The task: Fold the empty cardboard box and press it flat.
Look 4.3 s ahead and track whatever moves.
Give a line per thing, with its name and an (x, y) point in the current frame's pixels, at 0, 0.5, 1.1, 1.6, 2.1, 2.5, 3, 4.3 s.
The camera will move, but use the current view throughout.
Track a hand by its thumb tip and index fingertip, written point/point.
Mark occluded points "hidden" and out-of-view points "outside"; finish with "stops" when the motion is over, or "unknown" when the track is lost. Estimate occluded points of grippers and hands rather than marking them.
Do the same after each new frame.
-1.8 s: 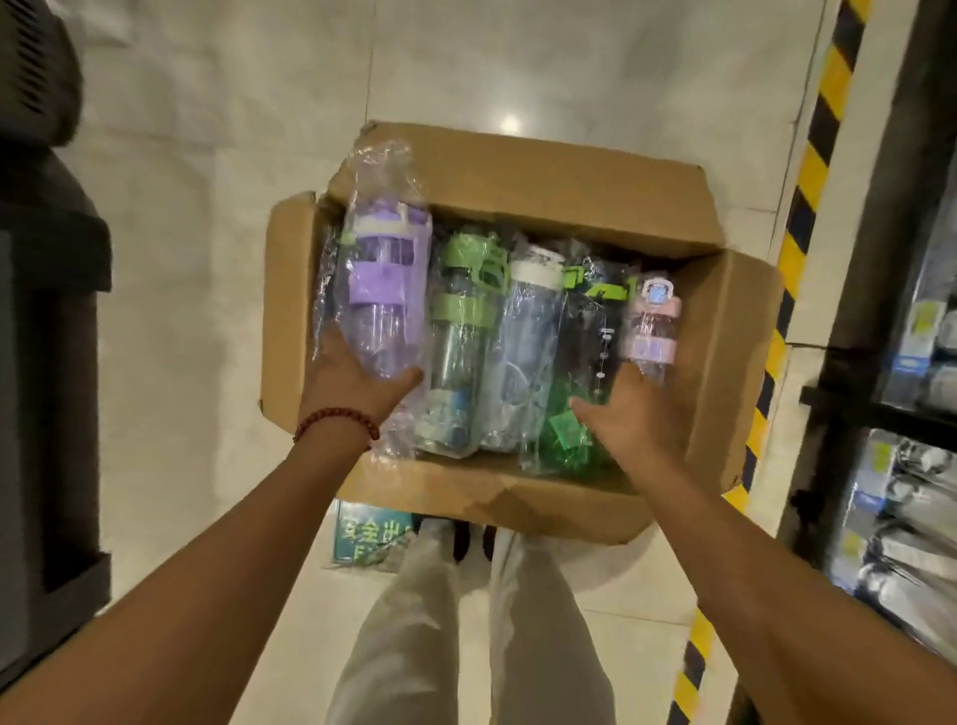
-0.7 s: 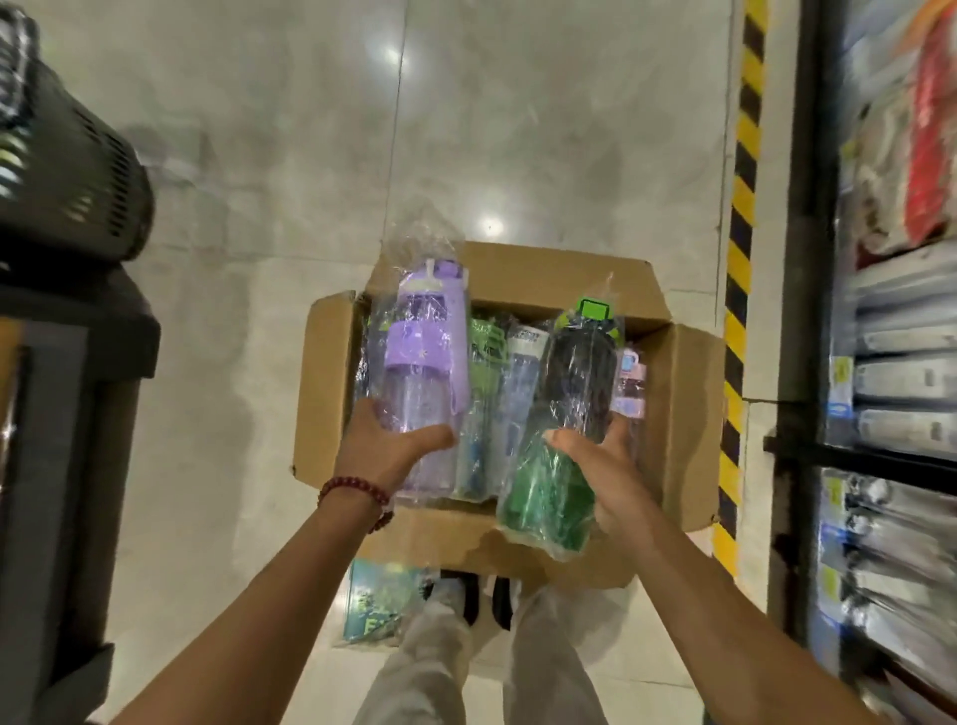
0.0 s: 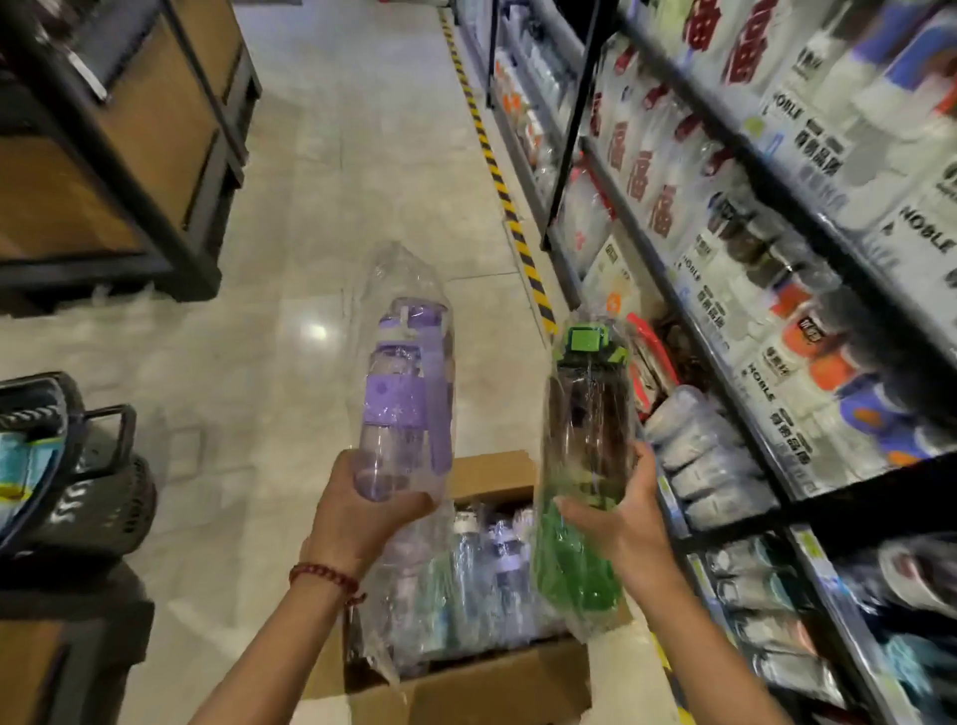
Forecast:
purple water bottle in plastic wrap: (404, 441) outside hidden hidden hidden hidden hidden hidden
black-to-green gradient water bottle in plastic wrap: (585, 466) outside hidden hidden hidden hidden hidden hidden
left hand: (439, 504)/(398, 463) outside unknown
right hand: (550, 505)/(609, 430) outside unknown

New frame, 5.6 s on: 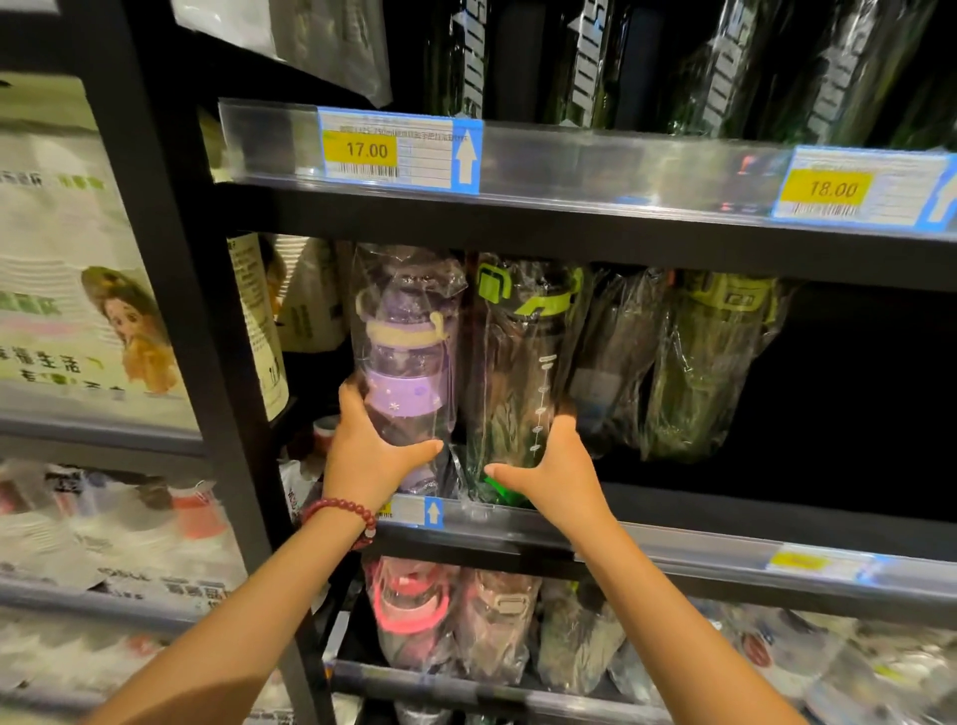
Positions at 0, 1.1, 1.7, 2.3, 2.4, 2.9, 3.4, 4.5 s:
purple water bottle in plastic wrap: (404, 386) (386, 384) stops
black-to-green gradient water bottle in plastic wrap: (519, 381) (502, 371) (485, 383) stops
left hand: (441, 440)/(373, 378) (422, 446)/(340, 373) outside unknown
right hand: (483, 461)/(534, 422) (493, 452)/(537, 419) outside outside outside unknown

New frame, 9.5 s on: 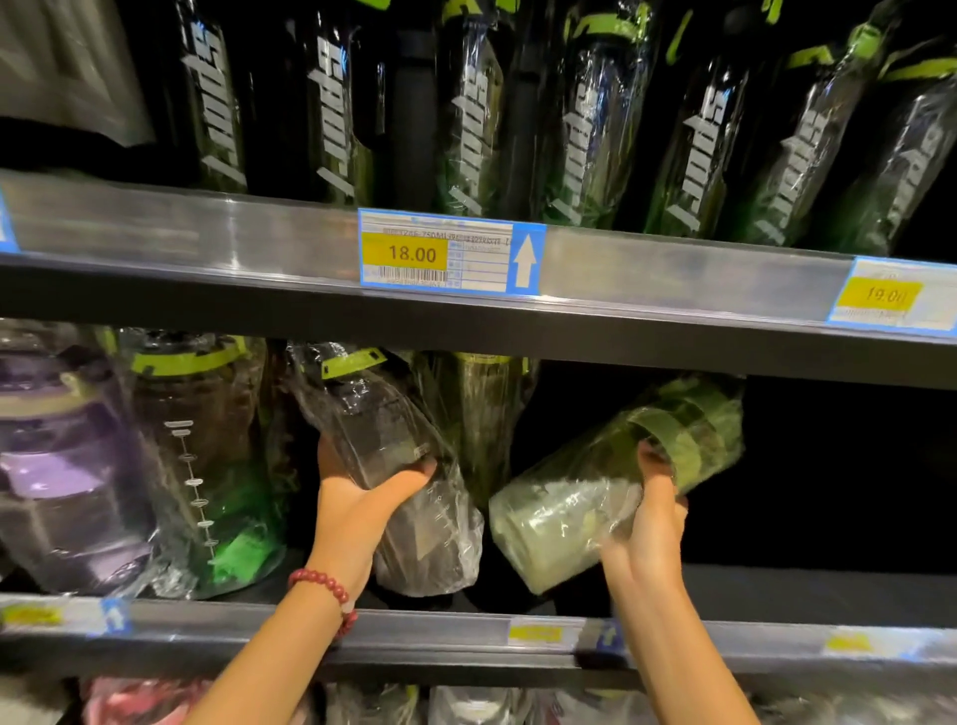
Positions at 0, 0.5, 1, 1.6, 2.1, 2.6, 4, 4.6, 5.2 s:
dark grey water bottle with lime latch in plastic wrap: (392, 468) (385, 479) (379, 478) (357, 478) (354, 468) (342, 494) stops
light green water bottle in plastic wrap: (616, 483) (554, 482) (523, 475) (487, 471) (477, 461) (463, 486) stops
left hand: (441, 475)/(388, 435) (430, 512)/(374, 469) (417, 552)/(352, 451) (388, 542)/(331, 490) (384, 546)/(331, 492) (356, 657)/(310, 544) unknown
right hand: (631, 448)/(634, 461) (503, 496)/(579, 451) (461, 533)/(540, 457) (428, 553)/(490, 513) (417, 543)/(479, 512) (450, 638)/(500, 537) unknown

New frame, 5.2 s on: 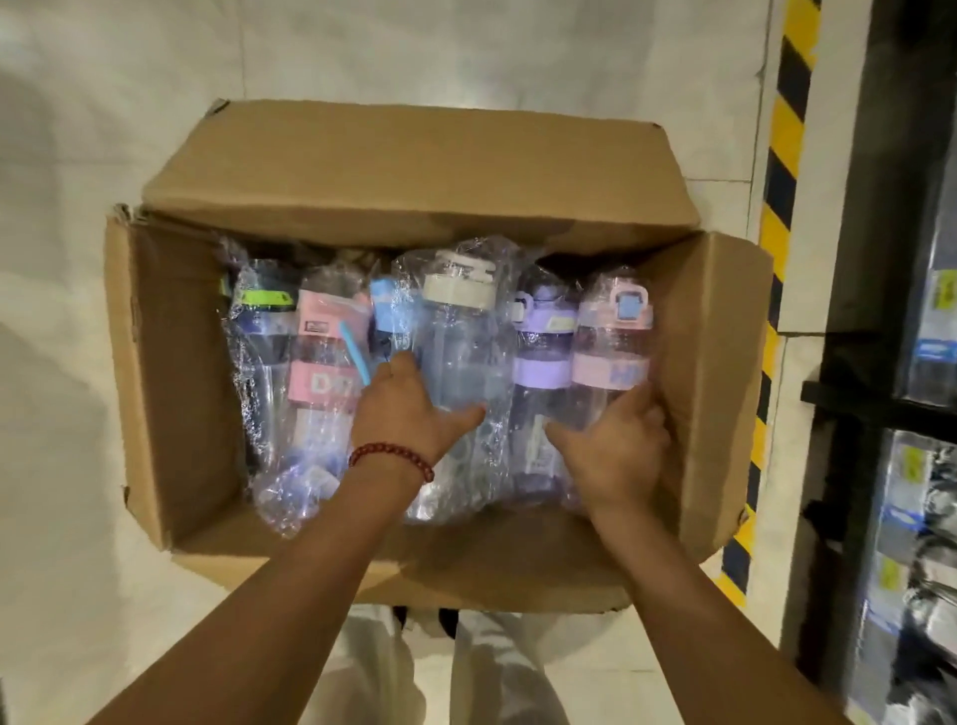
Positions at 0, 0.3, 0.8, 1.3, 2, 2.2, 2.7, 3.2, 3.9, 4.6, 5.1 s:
clear water bottle with white lid in plastic wrap: (456, 386) (468, 393) (462, 399) (264, 451) hidden hidden hidden hidden hidden hidden hidden
pink water bottle with blue button in plastic wrap: (606, 386) (602, 390) (597, 400) (670, 504) hidden hidden hidden hidden hidden hidden hidden
left hand: (486, 405)/(417, 364) (511, 400)/(435, 381) (493, 406)/(428, 368) (363, 454)/(208, 283) unknown
right hand: (545, 419)/(642, 384) (544, 409)/(642, 387) (553, 408)/(630, 386) (577, 533)/(749, 431) unknown

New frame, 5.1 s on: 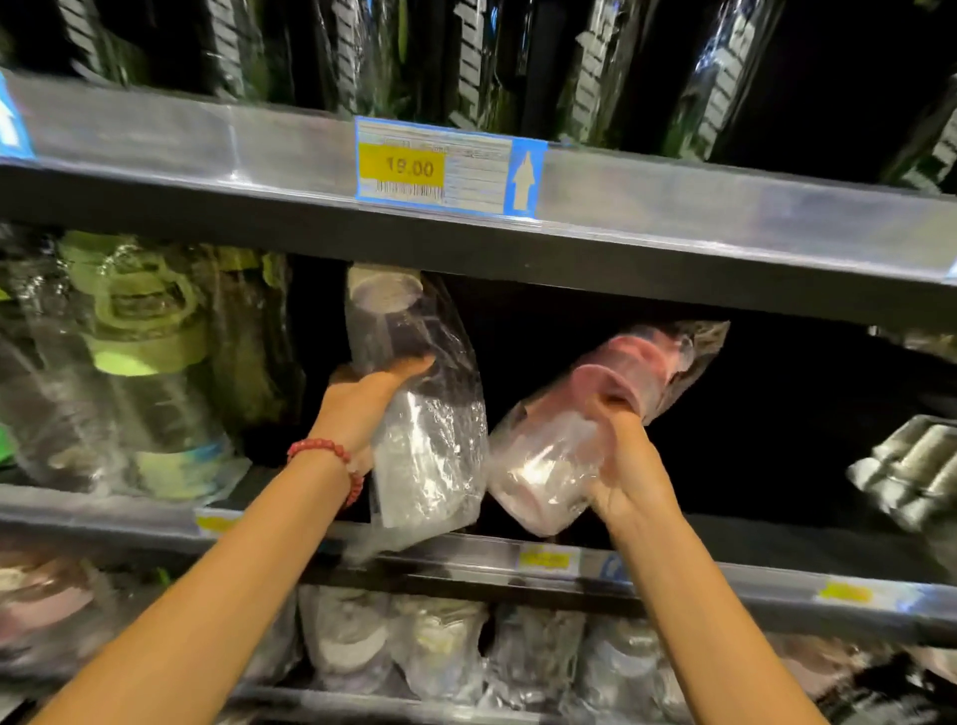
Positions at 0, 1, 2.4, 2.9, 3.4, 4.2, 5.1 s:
clear water bottle with white lid in plastic wrap: (416, 401) (416, 390) (361, 374) (345, 353) (348, 344) (324, 345) hidden
pink water bottle with blue button in plastic wrap: (586, 426) (544, 409) (475, 394) (451, 367) (450, 358) (427, 358) hidden
left hand: (437, 354)/(411, 372) (459, 409)/(395, 369) (394, 425)/(333, 384) (375, 396)/(319, 354) (381, 388)/(321, 342) (322, 472)/(286, 415) outside
right hand: (579, 402)/(571, 401) (495, 430)/(564, 409) (441, 459)/(470, 466) (416, 417)/(475, 396) (412, 413)/(471, 390) (393, 514)/(426, 451) outside

